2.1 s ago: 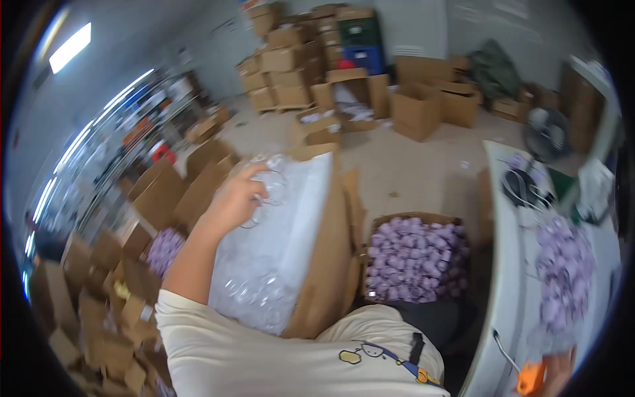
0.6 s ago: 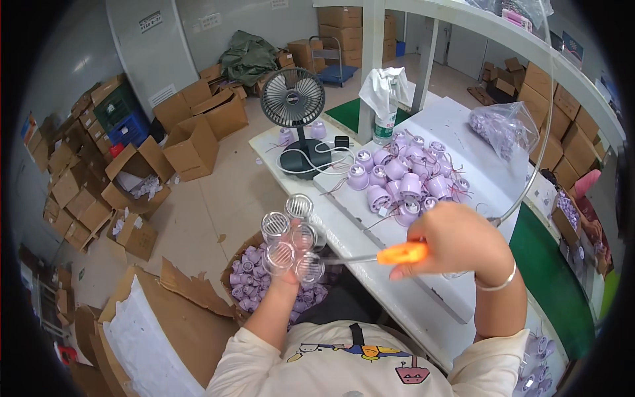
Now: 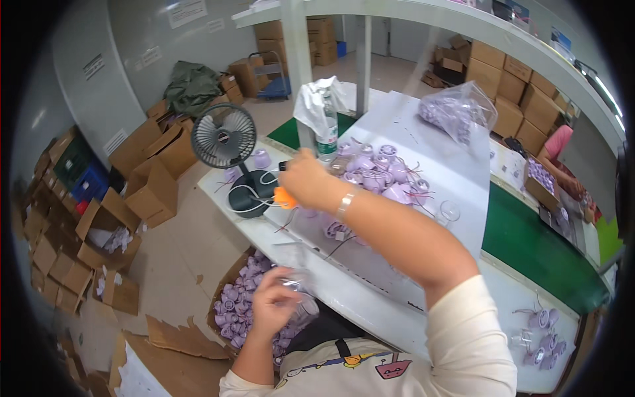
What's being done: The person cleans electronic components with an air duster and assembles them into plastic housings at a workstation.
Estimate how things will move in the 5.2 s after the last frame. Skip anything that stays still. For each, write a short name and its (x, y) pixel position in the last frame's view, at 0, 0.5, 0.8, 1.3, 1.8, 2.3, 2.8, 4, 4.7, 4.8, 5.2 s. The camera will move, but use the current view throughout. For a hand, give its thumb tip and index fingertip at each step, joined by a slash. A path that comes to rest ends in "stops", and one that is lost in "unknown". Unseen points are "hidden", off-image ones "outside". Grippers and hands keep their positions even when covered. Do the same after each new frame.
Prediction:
orange air duster gun: (285, 197) (297, 185) stops
bunch of clear plastic housings: (297, 288) (370, 275) (390, 275) (393, 274) (404, 268) hidden hidden hidden hidden hidden hidden
purple wired component: hidden (392, 195) (392, 195) (392, 191) (406, 188) (403, 197) (379, 359) (418, 338) (402, 300) (404, 304) (408, 307)
clear plastic housing: hidden hidden hidden hidden hidden (386, 197) hidden (387, 300) (393, 295) (395, 296) (387, 302)
left hand: (297, 297)/(296, 294) (363, 291)/(370, 290) (384, 288)/(391, 287) (385, 285)/(413, 277) (396, 270)/(412, 264) (401, 232)/(381, 198) (387, 346)/(374, 343) (386, 323)/(377, 281) (363, 293)/(384, 282) (353, 300)/(378, 280) (345, 317)/(372, 272)
right hand: (299, 195)/(296, 186) (449, 206)/(460, 182) (457, 214)/(465, 203) (377, 190)/(389, 177) (396, 178)/(398, 178) (416, 171)/(410, 174) (382, 361)/(372, 334) (400, 309)/(398, 311) (407, 313)/(414, 291) (400, 319)/(403, 289) (389, 323)/(398, 292)

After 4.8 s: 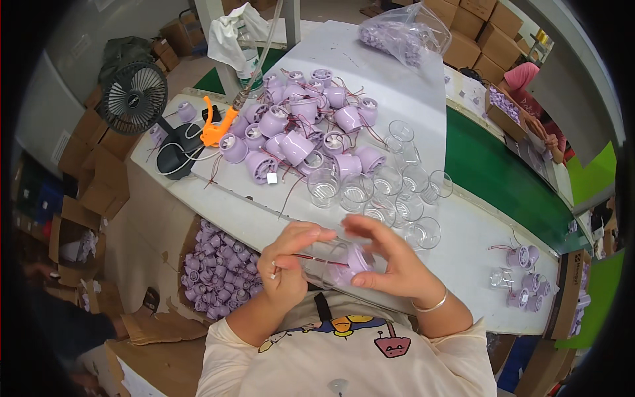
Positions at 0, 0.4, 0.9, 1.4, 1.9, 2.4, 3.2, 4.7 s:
purple wired component: (349, 263) (354, 267) (343, 272) (364, 260) (398, 254) (474, 156) (518, 170) (518, 170)
clear plastic housing: (325, 260) (320, 265) (332, 271) (358, 268) (389, 260) (472, 160) (514, 175) (514, 175)
purple wired component: (296, 147) (296, 147) (296, 147) (296, 147) (296, 147) (295, 145) (342, 291) hidden
clear plastic housing: (322, 187) (322, 187) (322, 187) (322, 187) (322, 187) (322, 187) (322, 187) (336, 260)
left hand: (288, 259)/(318, 228) (282, 283)/(308, 219) (300, 298)/(328, 225) (358, 277)/(359, 230) (360, 275)/(355, 212) (307, 163)/(286, 129) (317, 281)/(336, 257) (313, 234)/(355, 219)
right hand: (354, 274)/(353, 235) (343, 280)/(346, 241) (356, 279)/(336, 235) (397, 231)/(349, 219) (384, 267)/(400, 210) (461, 162)/(482, 147) (330, 295)/(331, 273) (380, 243)/(381, 238)

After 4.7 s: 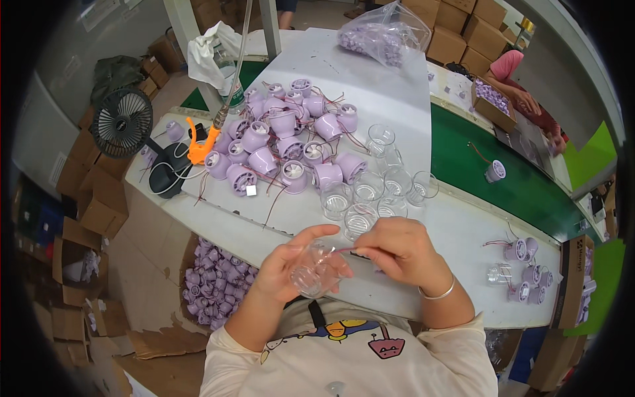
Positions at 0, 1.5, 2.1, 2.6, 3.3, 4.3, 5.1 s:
purple wired component: hidden (356, 271) (348, 275) (340, 275) (354, 250) (483, 161) (483, 161)
clear plastic housing: (316, 270) (311, 259) (330, 279) (328, 276) (348, 265) (479, 167) (479, 167)
purple wired component: (293, 176) (293, 176) (293, 176) (293, 176) (293, 176) (338, 264) (370, 265)
left hand: (294, 246)/(336, 228) (268, 263)/(283, 223) (285, 289)/(300, 226) (330, 296)/(313, 239) (329, 239)/(327, 212) (328, 253)/(321, 249) (333, 223)/(315, 196)
right hand: (361, 250)/(361, 246) (336, 288)/(333, 250) (360, 272)/(328, 234) (351, 258)/(322, 232) (343, 272)/(352, 213) (327, 268)/(321, 225) (387, 229)/(390, 224)

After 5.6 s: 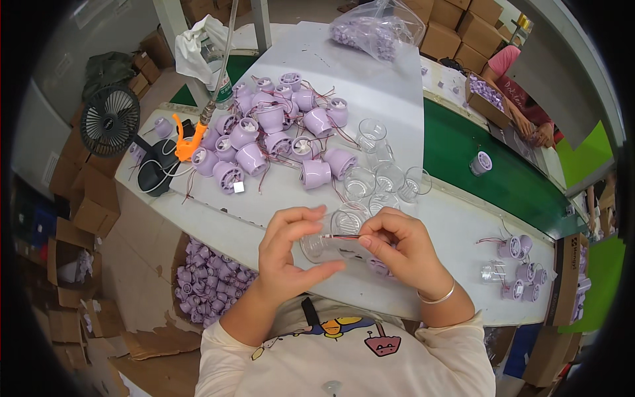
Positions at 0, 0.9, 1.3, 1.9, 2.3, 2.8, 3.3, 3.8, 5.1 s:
purple wired component: (380, 265) (372, 289) (352, 279) (361, 279) (340, 282) (335, 257) (327, 251) (453, 146) (482, 172)
clear plastic housing: (322, 245) (334, 265) (309, 269) (326, 282) (325, 285) (332, 274) (326, 267) (451, 152) (478, 178)
left hand: (337, 263)/(317, 222) (328, 265)/(337, 239) (247, 291)/(270, 244) (256, 311)/(298, 221) (286, 306)/(319, 245) (303, 218)/(334, 227) (288, 211)/(323, 218) (240, 181)/(216, 165) (346, 261)/(322, 227)
right hand: (364, 239)/(366, 236) (353, 271)/(346, 260) (358, 236)/(314, 250) (362, 306)/(342, 231) (357, 285)/(324, 234) (408, 220)/(352, 202) (331, 272)/(333, 218) (441, 151)/(458, 138) (378, 269)/(377, 261)

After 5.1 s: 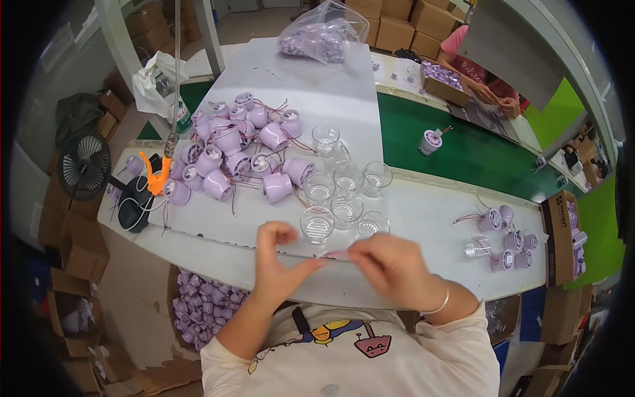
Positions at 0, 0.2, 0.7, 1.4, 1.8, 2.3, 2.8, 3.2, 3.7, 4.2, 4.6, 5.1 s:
purple wired component: hidden hidden hidden (269, 271) (273, 284) (270, 265) (256, 277) (269, 263) (267, 256) (413, 128) (438, 144) (438, 144)
clear plastic housing: (316, 224) (317, 231) (299, 258) (244, 272) (228, 278) (249, 271) (249, 281) (265, 270) (275, 269) (412, 135) (435, 150) (435, 150)
purple wired component: (218, 185) (218, 185) (218, 185) (218, 185) (218, 185) (218, 185) (218, 185) (218, 185) (218, 185) (222, 182) (246, 218) (321, 287)
left hand: (321, 264)/(292, 235) (327, 242)/(297, 216) (323, 277)/(302, 234) (242, 273)/(273, 247) (212, 290)/(233, 246) (204, 289)/(243, 231) (234, 299)/(273, 248) (288, 253)/(282, 242) (277, 236)/(296, 232) (231, 192)/(204, 175) (255, 231)/(230, 205) (319, 297)/(302, 240)
right hand: (350, 266)/(348, 258) (366, 237)/(364, 231) (338, 267)/(331, 261) (337, 231)/(326, 205) (313, 252)/(286, 274) (309, 297)/(295, 228) (307, 298)/(301, 217) (339, 240)/(306, 207) (308, 274)/(302, 220) (403, 133)/(421, 122) (354, 170)/(362, 138) (343, 316)/(299, 279)

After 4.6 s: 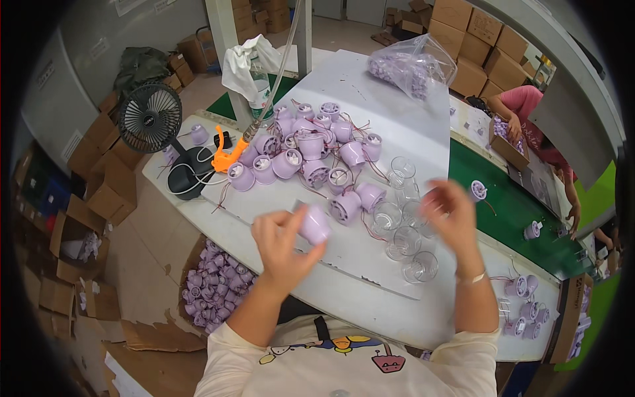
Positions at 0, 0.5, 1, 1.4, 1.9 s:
purple wired component: (314, 225) (370, 311) (379, 332) (459, 298) hidden
clear plastic housing: (420, 267) (420, 267) (420, 267) (420, 267) (396, 288)
left hand: (314, 239)/(302, 209) (357, 317)/(363, 261) (365, 318)/(368, 307) (407, 297)/(403, 265) (386, 285)/(399, 265)
right hand: (421, 209)/(434, 181) (379, 340)/(352, 297) (370, 325)/(368, 308) (448, 265)/(447, 264) (427, 290)/(428, 289)

